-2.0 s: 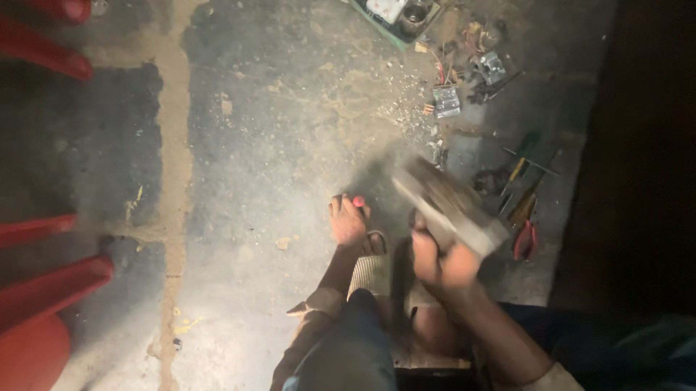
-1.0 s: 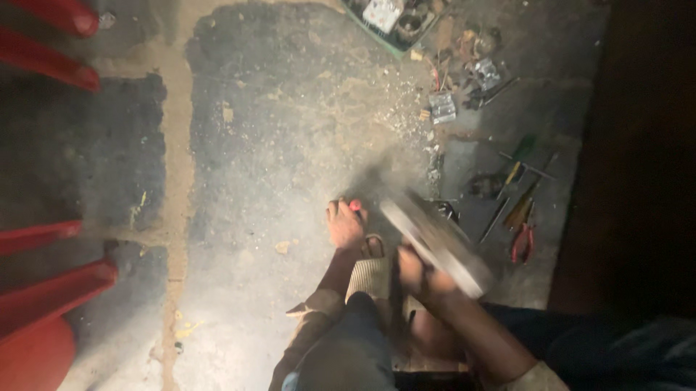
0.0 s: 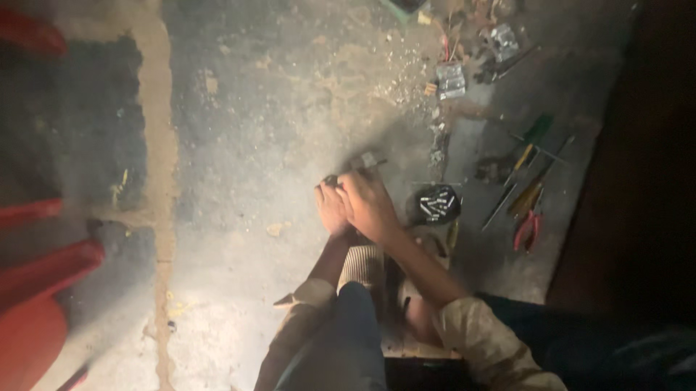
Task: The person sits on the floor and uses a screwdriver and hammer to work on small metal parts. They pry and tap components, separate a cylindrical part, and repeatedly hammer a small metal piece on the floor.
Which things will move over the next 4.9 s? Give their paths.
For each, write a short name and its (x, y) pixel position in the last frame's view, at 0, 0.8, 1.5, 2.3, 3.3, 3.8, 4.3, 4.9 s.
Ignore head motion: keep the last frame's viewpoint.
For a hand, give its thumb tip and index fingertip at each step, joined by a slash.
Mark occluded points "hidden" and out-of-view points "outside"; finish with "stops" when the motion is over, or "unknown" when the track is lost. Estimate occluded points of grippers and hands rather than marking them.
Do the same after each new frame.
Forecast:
hammer with wooden handle: (373, 174) (373, 174) (373, 174) (375, 180) (393, 195) (414, 190) (464, 200) (405, 173)
dark metal cylindrical housing: (331, 181) (342, 194) (337, 187) (343, 185) hidden hidden hidden hidden
left hand: (346, 189)/(340, 180) (362, 194)/(332, 182) (356, 190)/(331, 173) (357, 193)/(345, 186) (361, 187)/(348, 179) (359, 186)/(347, 181) (359, 186)/(348, 182) (362, 192)/(347, 184)
right hand: (340, 192)/(342, 184) (374, 168)/(375, 164) (363, 184)/(363, 176) (376, 194)/(392, 180) (384, 214)/(399, 200) (393, 213)/(408, 204) (398, 205)/(413, 196) (385, 194)/(411, 170)

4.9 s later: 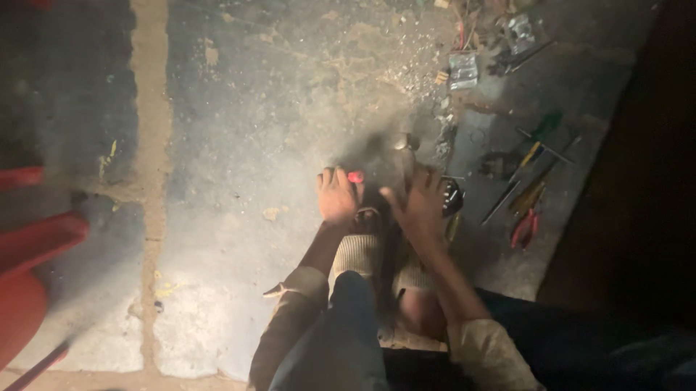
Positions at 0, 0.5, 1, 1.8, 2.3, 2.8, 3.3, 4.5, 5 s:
hammer with wooden handle: (408, 166) (385, 147) (385, 147) (385, 147) (385, 147) (386, 161) (371, 182) (412, 116) (412, 116)
red-handled screwdriver: (355, 177) (353, 166) (372, 137) (365, 172) (354, 166) (351, 177) (349, 167) (251, 239) (300, 289)
left hand: (359, 182)/(345, 173) (351, 176)/(337, 163) (349, 179)/(326, 159) (347, 187)/(329, 167) (346, 183)/(335, 163) (355, 179)/(341, 169) (358, 169)/(342, 160) (312, 245)/(312, 252) (373, 293)/(366, 299)
right hand: (385, 186)/(413, 163) (349, 169)/(352, 162) (377, 124)/(382, 118) (368, 171)/(372, 160) (348, 169)/(353, 156) (377, 170)/(385, 162) (371, 195)/(385, 174) (505, 197)/(506, 160) (388, 324)/(389, 305)

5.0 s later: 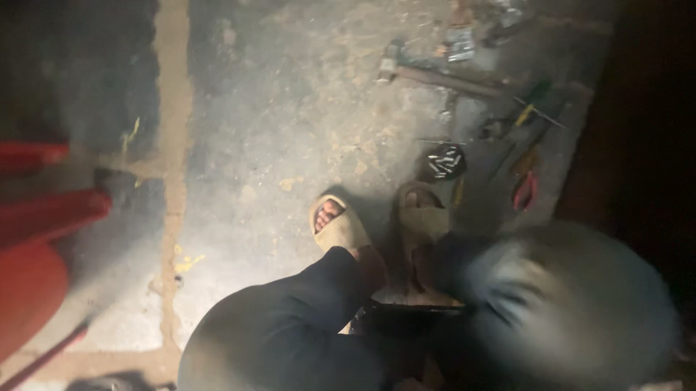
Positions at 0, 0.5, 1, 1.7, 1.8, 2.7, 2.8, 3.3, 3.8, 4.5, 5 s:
red-handled screwdriver: (318, 257) (371, 305) (429, 357) outside outside hidden hidden hidden hidden (262, 305) (288, 252)
cylindrical part with copper terminals: (495, 129) (495, 129) (495, 129) (495, 129) (495, 129) (495, 129) (495, 129) (440, 89) (344, 110) (314, 182) (295, 226)
green and yellow screwdriver: (529, 109) (529, 109) (529, 109) (529, 109) (529, 109) (529, 109) (529, 109) (464, 96) (403, 83) (355, 99) (355, 99)
left hand: (385, 262)/(379, 269) (380, 253)/(376, 262) (386, 232)/(385, 240) (365, 257)/(364, 263) (366, 270)/(366, 275) unknown
right hand: (403, 285)/(401, 270) (397, 278)/(398, 270) (422, 279)/(424, 268) (487, 177)/(489, 162) (490, 175)/(492, 161) (509, 136)/(537, 103) (503, 133)/(521, 93) (434, 103)/(425, 61) (356, 76)/(357, 58) (323, 193)/(304, 172) (294, 259)/(281, 252)

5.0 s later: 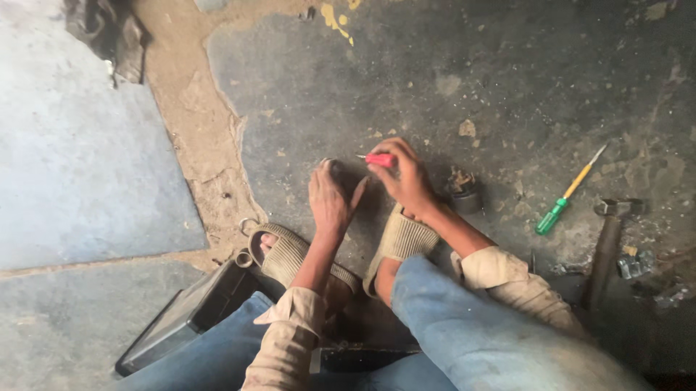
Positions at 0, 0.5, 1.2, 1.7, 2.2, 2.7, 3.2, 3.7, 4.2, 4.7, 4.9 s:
hammer with wooden handle: (606, 248) (606, 248) (606, 248) (606, 248) (606, 248) (593, 228) (413, 233) (444, 231) (389, 192) (399, 142) (399, 142)
red-handled screwdriver: (378, 160) (366, 181) (359, 177) (352, 177) (351, 186) (369, 179) (369, 175) (367, 172) (362, 172) (344, 185) (354, 178)
dark metal cylindrical housing: (341, 174) (338, 195) (349, 190) (348, 185) (347, 180) hidden hidden hidden hidden (347, 172) (347, 186)
left hand: (361, 183)/(333, 162) (360, 194)/(320, 180) (367, 187)/(331, 174) (360, 182)/(351, 165) (355, 186)/(351, 177) (367, 182)/(360, 169) (365, 178)/(357, 165) (364, 176)/(358, 164) (362, 178)/(356, 165) (361, 180)/(346, 165) (362, 184)/(331, 171)
right hand: (371, 168)/(377, 152) (366, 186)/(371, 169) (360, 183)/(360, 164) (348, 182)/(344, 159) (588, 204)/(639, 220) (591, 197)/(596, 196) (390, 226)/(402, 191) (410, 214)/(419, 202) (398, 203)/(414, 195) (347, 194)/(344, 171) (353, 175)/(356, 161)

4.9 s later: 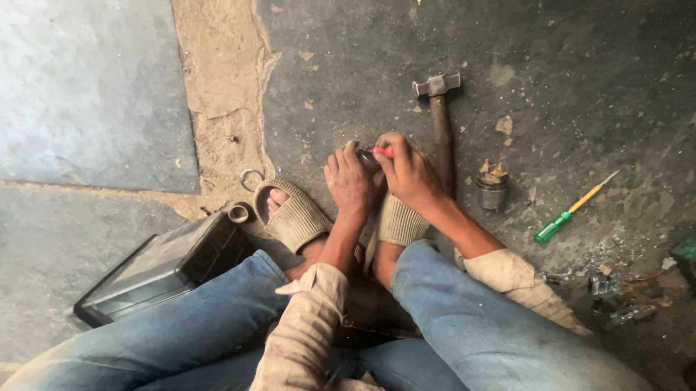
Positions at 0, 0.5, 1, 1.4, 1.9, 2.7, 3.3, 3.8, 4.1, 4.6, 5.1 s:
hammer with wooden handle: (442, 126) (442, 126) (442, 126) (442, 126) (442, 126) (470, 159) (482, 227) (417, 172) (453, 125) (458, 104) (458, 104)
red-handled screwdriver: (382, 152) (396, 140) (387, 149) (382, 151) (381, 147) (384, 150) (385, 149) (380, 147) (383, 148) (404, 123) (394, 144)
left hand: (381, 161)/(353, 140) (385, 160)/(347, 141) (384, 164)/(350, 144) (374, 158)/(356, 136) (376, 157)/(368, 138) (384, 155)/(372, 141) (385, 154)/(372, 140) (382, 151)/(371, 139) (383, 151)/(372, 138) (388, 147)/(365, 132) (371, 169)/(336, 154)
right hand: (381, 148)/(388, 134) (401, 138)/(406, 128) (387, 154)/(392, 137) (379, 157)/(384, 141) (375, 151)/(379, 131) (454, 172)/(455, 170) (447, 212)/(450, 194) (428, 185)/(442, 181) (438, 133)/(464, 116) (415, 106)/(414, 104) (398, 143)/(404, 130)

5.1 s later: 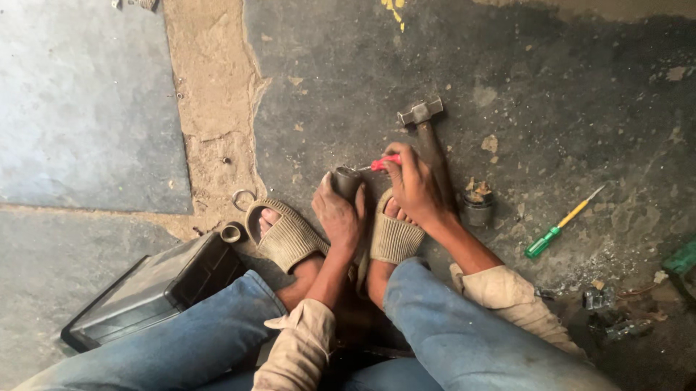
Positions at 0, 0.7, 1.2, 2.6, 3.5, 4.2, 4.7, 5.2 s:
hammer with wooden handle: (432, 150) (432, 150) (432, 150) (550, 232) (424, 157) stops
red-handled screwdriver: (382, 164) (367, 163) (366, 164) (374, 163) (370, 155) (387, 161) (374, 165) (364, 162)
dark metal cylindrical housing: (346, 182) (355, 180) hidden hidden (364, 169) (349, 177) (356, 178) (357, 173)
left hand: (361, 187)/(326, 173) (371, 184)/(339, 164) (367, 170)/(359, 156) (371, 167)/(365, 157) (363, 169)/(351, 151) (365, 180)/(331, 162) (371, 181)/(339, 160) (360, 170)/(347, 146)
right hand: (385, 162)/(391, 150) (365, 167)/(368, 151) (403, 150)/(423, 128) (479, 218)/(464, 197) (374, 145)/(375, 140) (396, 160)/(395, 151) (377, 166)/(378, 154) (359, 165)/(362, 152)

